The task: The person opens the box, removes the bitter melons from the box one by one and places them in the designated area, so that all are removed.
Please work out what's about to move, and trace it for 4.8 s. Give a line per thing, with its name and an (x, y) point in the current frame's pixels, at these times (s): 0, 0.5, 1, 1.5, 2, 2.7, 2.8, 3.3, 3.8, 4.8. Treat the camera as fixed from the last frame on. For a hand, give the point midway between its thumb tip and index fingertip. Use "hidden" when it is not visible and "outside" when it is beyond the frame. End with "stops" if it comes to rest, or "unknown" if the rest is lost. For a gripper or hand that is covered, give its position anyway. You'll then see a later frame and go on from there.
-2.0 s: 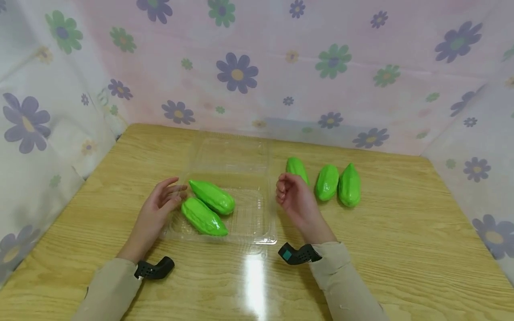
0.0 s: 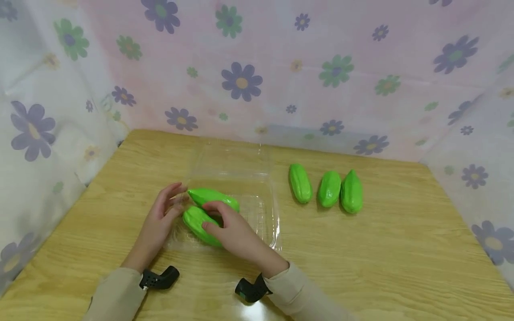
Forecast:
green bitter melon: (203, 227) (203, 229) (204, 228) (206, 220) (208, 209) (212, 205) (214, 202) (247, 175) (279, 159) (284, 171)
right hand: (206, 214) (202, 219) (200, 225) (204, 218) (210, 209) (213, 203) (215, 199) (250, 171) (290, 153) (295, 167)

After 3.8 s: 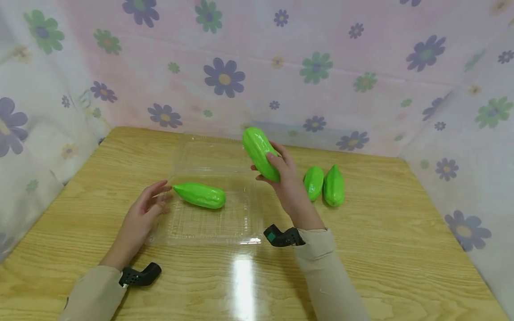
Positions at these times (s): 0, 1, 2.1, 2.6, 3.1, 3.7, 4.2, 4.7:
green bitter melon: (262, 154) (269, 166) (277, 166) (278, 169) (273, 166) stops
right hand: (271, 148) (278, 163) (284, 164) (285, 168) (282, 165) (285, 164) (278, 159) (277, 167)

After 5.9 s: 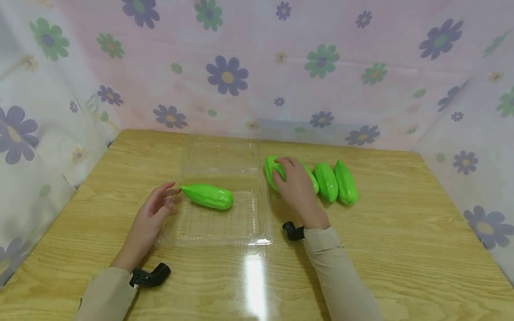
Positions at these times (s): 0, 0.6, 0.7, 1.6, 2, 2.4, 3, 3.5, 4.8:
right hand: (278, 166) (265, 172) (263, 173) (264, 169) (260, 171) (251, 179) (241, 188) (237, 192) (226, 205)

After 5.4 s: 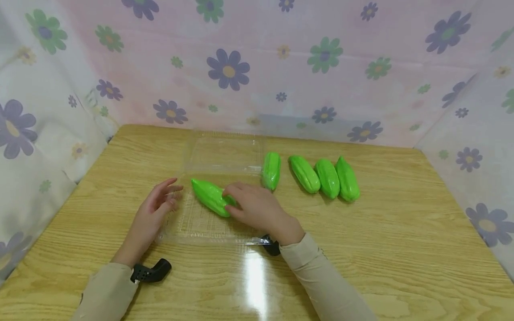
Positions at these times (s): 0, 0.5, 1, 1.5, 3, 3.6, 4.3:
green bitter melon: (214, 198) (217, 197) (211, 204) (212, 204) (207, 212) stops

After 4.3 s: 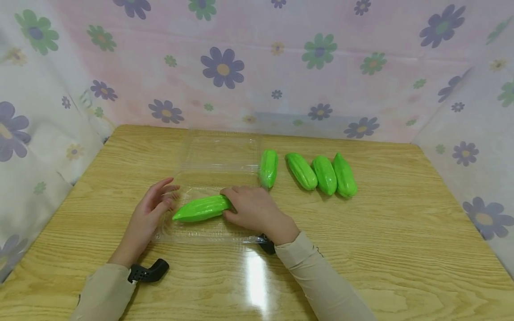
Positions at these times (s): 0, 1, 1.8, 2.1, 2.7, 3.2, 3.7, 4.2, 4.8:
green bitter melon: (202, 209) (202, 207) (202, 207) (202, 206) (203, 206) (202, 206) (203, 203) (204, 193) (219, 170)
right hand: (227, 204) (226, 203) (226, 203) (226, 204) (226, 203) (226, 202) (224, 198) (225, 189) (244, 166)

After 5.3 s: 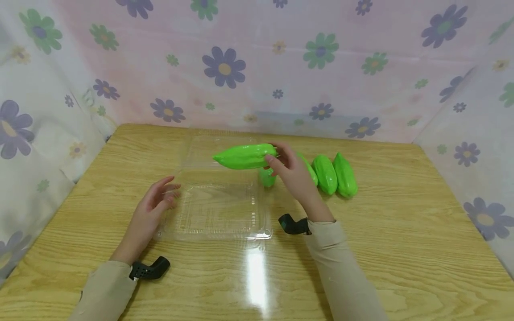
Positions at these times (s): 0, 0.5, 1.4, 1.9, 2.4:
green bitter melon: (247, 157) (279, 149) (296, 153) (288, 161) hidden
right hand: (272, 149) (300, 142) (306, 150) (293, 157) unknown

